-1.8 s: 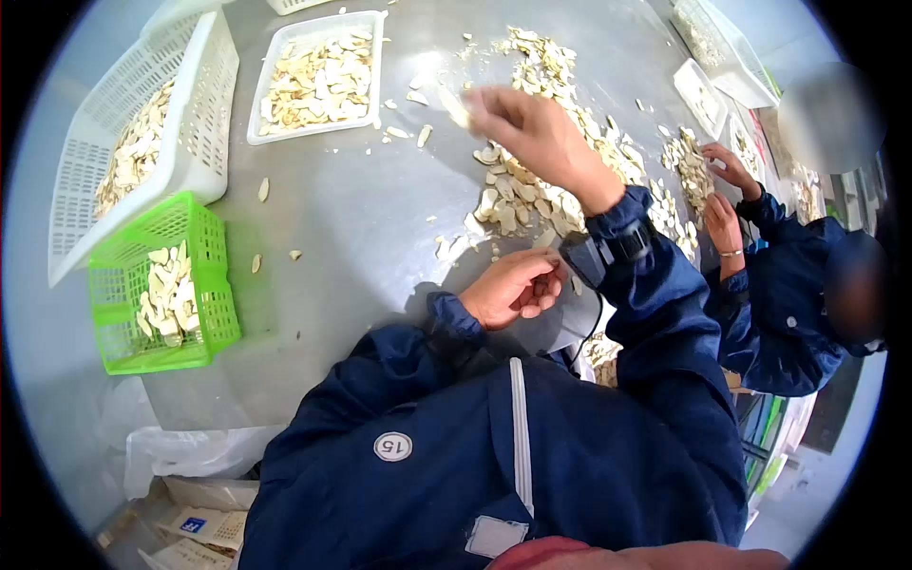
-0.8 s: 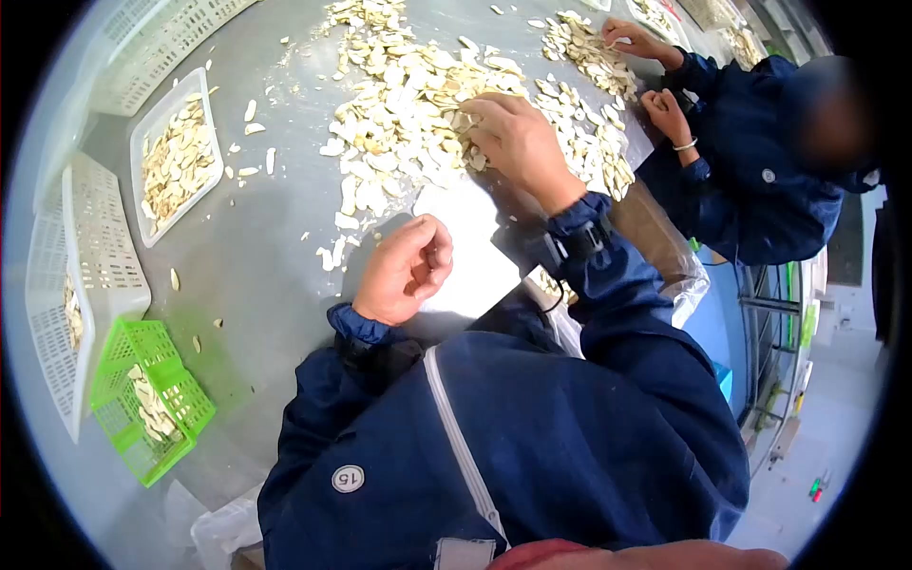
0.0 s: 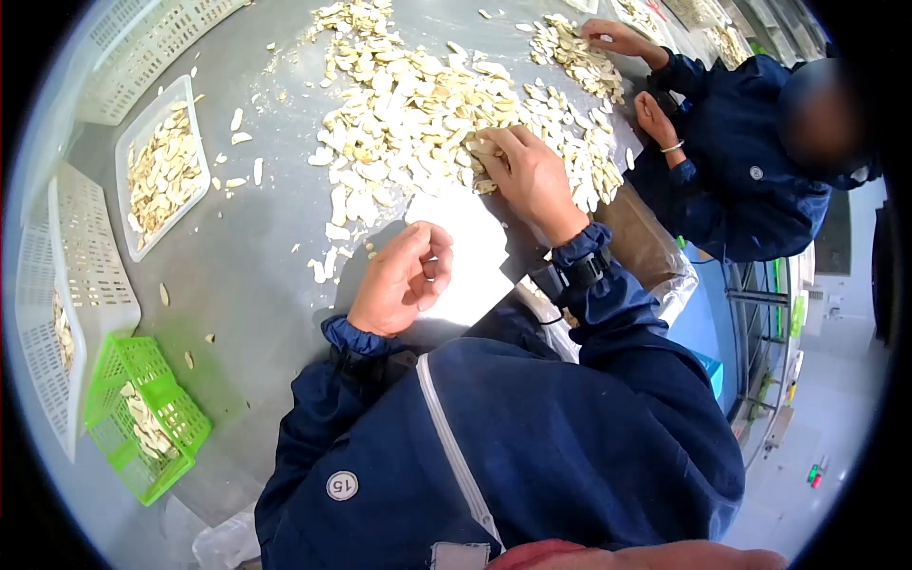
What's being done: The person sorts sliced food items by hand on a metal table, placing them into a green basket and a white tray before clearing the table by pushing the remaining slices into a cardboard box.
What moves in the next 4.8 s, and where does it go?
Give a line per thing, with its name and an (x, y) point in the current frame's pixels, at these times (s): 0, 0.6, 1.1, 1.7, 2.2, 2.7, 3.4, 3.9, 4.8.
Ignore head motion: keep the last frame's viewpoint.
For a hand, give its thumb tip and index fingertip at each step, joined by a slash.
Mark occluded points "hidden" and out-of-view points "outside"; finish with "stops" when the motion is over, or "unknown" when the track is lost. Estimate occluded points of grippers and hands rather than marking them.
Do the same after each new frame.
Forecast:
left hand: (417, 223)/(442, 244) (419, 232)/(449, 237) (426, 233)/(453, 242) stops
right hand: (486, 155)/(488, 144) (506, 88)/(497, 75) (500, 79)/(500, 75) (256, 146)/(227, 98) (677, 144)/(678, 128) (579, 170)/(577, 157) (589, 135)/(610, 110) (517, 181)/(514, 152) (534, 155)/(534, 148)

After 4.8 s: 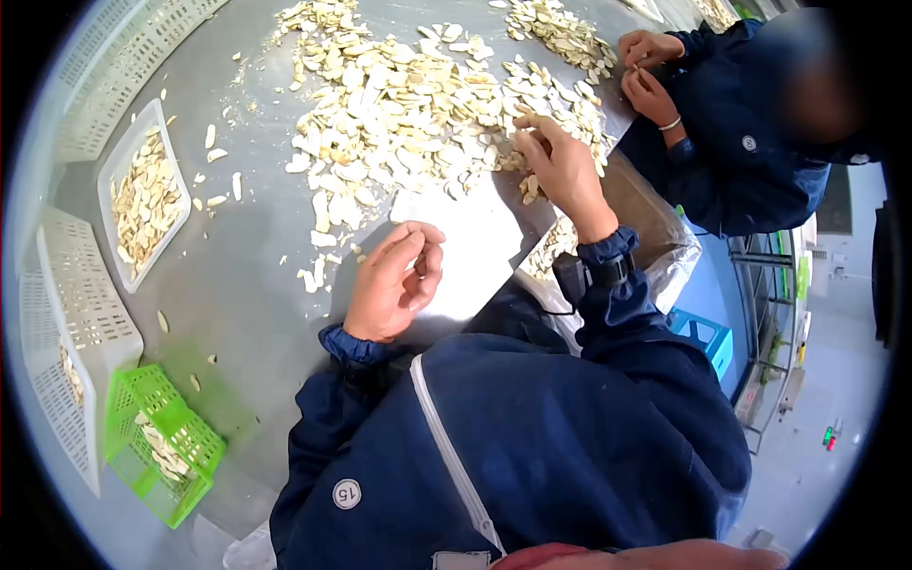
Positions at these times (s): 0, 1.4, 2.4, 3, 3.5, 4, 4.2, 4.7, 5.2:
pale dried slice: hidden (509, 161) (416, 232) (417, 236) hidden hidden hidden hidden hidden
left hand: (413, 233)/(435, 239) (423, 236)/(443, 223) (404, 228)/(417, 228) (414, 238)/(426, 214) (420, 241)/(433, 254) (419, 241)/(431, 266) stops
right hand: (519, 137)/(519, 129) (520, 175)/(513, 156) (537, 172)/(544, 158) (518, 174)/(512, 158) (501, 191)/(499, 173) (531, 190)/(526, 175) (568, 165)/(569, 146) (557, 169)/(552, 153) (532, 170)/(534, 156)

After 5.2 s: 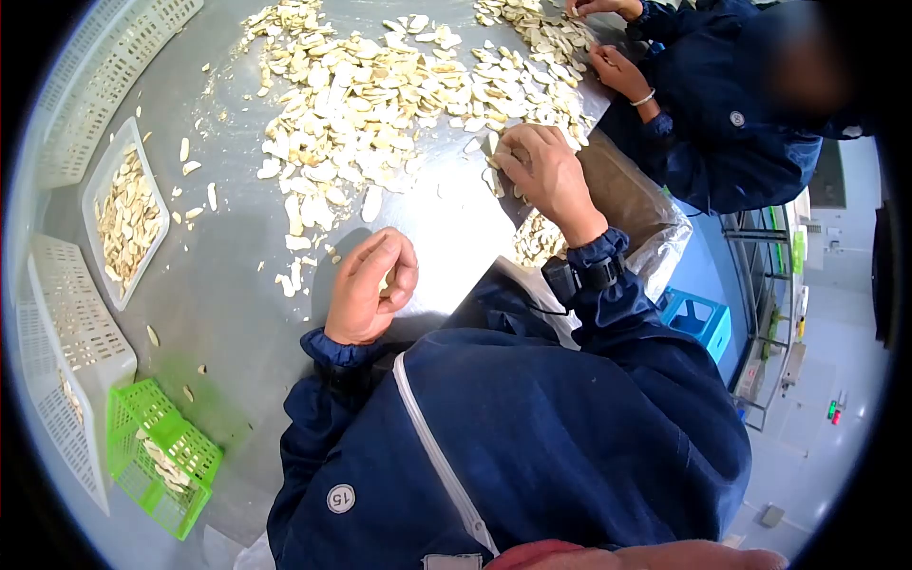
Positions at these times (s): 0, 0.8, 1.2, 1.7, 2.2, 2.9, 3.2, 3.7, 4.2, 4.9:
left hand: (391, 236)/(405, 267) (428, 272)/(432, 304) (409, 248)/(420, 276) (405, 246)/(423, 265) (388, 231)/(420, 238) (406, 236)/(421, 252) stops
right hand: (505, 156)/(507, 141) (400, 243)/(376, 225) (539, 155)/(536, 142) (444, 177)/(443, 152) (460, 179)/(442, 156) (476, 192)/(455, 175) (485, 149)/(487, 141) (465, 128)/(468, 98) (492, 140)/(476, 126) (517, 128)/(511, 117)

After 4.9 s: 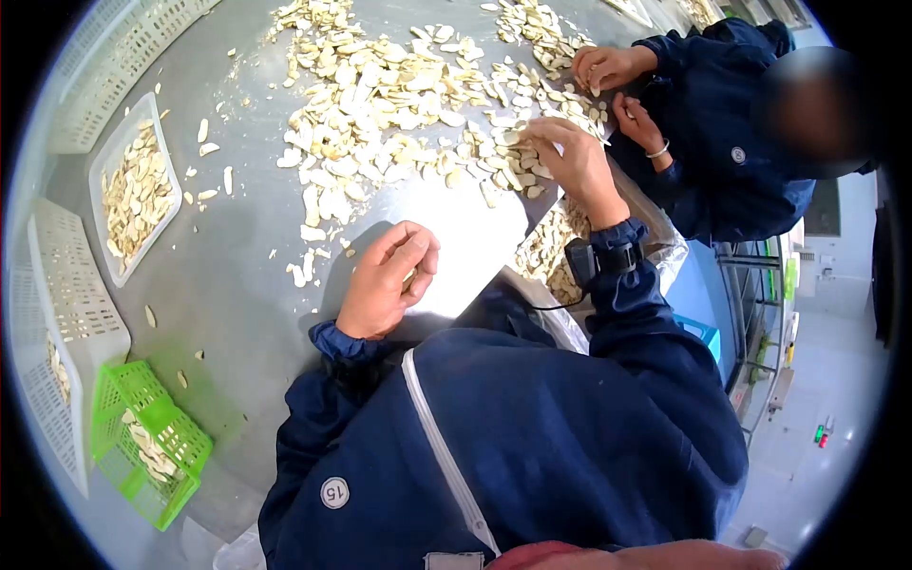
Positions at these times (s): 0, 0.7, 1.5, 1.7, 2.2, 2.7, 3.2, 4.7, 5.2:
handful of pale dried slices: (409, 278) (408, 273) (407, 272) (410, 265) (411, 266) (404, 260) (404, 260) (402, 275) (401, 257)
pale dried slice: hidden hidden hidden hidden hidden hidden hidden (440, 151) (403, 241)
left hand: (421, 235)/(434, 249) (418, 233)/(432, 245) (412, 231)/(435, 239) (404, 217)/(443, 222) (408, 226)/(437, 238) (397, 224)/(431, 225) (393, 219)/(434, 232) (408, 231)/(423, 252) (388, 215)/(424, 222)
right hand: (533, 142)/(528, 131) (499, 135)/(495, 109) (524, 137)/(523, 130) (465, 184)/(454, 177) (458, 123)/(465, 115) (467, 210)/(454, 190) (553, 175)/(550, 160) (438, 172)/(424, 129) (414, 166)/(398, 130)

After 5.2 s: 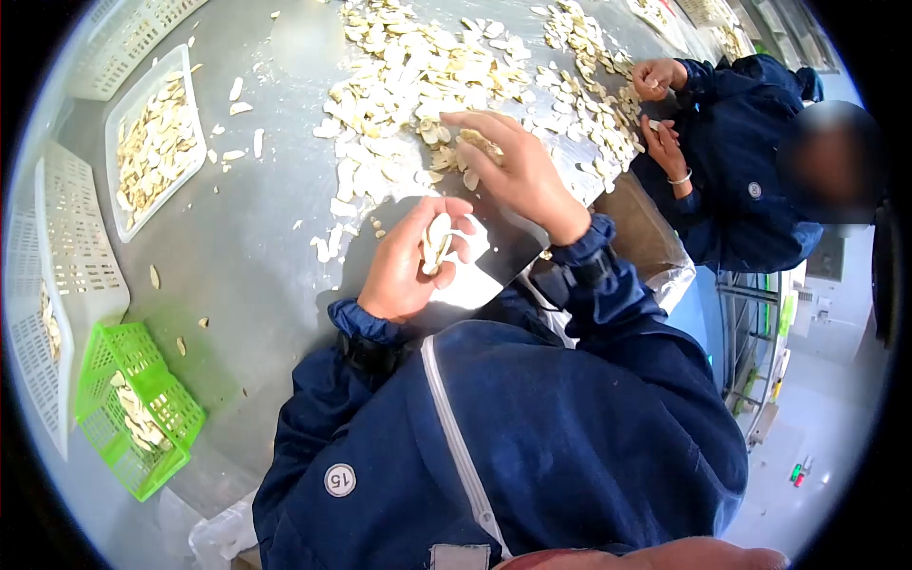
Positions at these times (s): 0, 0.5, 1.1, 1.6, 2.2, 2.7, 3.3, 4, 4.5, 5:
handful of pale dried slices: (436, 244) (438, 256) (438, 251) (435, 246) (436, 263) (437, 266) (439, 266) (439, 266) (438, 266) (443, 259)
left hand: (429, 200)/(463, 211) (444, 215)/(461, 231) (440, 209)/(465, 235) (423, 197)/(459, 211) (447, 226)/(457, 233) (451, 232)/(461, 240) (453, 232)/(465, 239) (452, 230)/(463, 239) (450, 230)/(464, 236) (449, 217)/(469, 228)
right hand: (462, 154)/(450, 117) (488, 136)/(482, 118) (468, 149)/(467, 137) (450, 185)/(445, 168) (454, 211)/(441, 183) (511, 232)/(510, 215) (565, 181)/(562, 163) (539, 192)/(534, 176) (548, 189)/(540, 176) (534, 195)/(531, 178)

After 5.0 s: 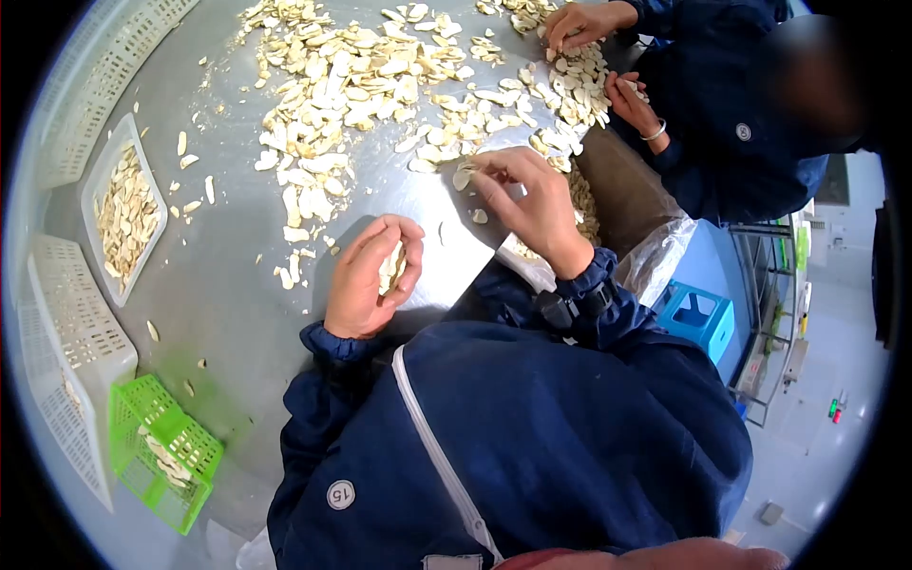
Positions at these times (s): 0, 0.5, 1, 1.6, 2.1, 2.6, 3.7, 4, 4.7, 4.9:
handful of pale dried slices: (392, 268) (377, 265) (374, 265) (374, 267) (376, 265) (378, 264) stops
pale dried slice: hidden hidden hidden hidden hidden hidden (361, 112) (377, 222) hidden hidden
left hand: (388, 224)/(414, 230) (364, 220)/(388, 240) (367, 221)/(390, 236) (369, 221)/(390, 245) (369, 221)/(390, 245) (375, 220)/(394, 241) (365, 215)/(394, 238) (347, 205)/(399, 203) (347, 212)/(397, 218) (339, 210)/(401, 206)
right hand: (481, 179)/(474, 161) (393, 207)/(379, 175) (555, 165)/(558, 154) (408, 127)/(385, 111) (332, 125)/(318, 108) (349, 111)/(321, 104) (372, 128)/(373, 114) (412, 178)/(375, 164) (448, 115)/(439, 100) (444, 140)/(430, 121)

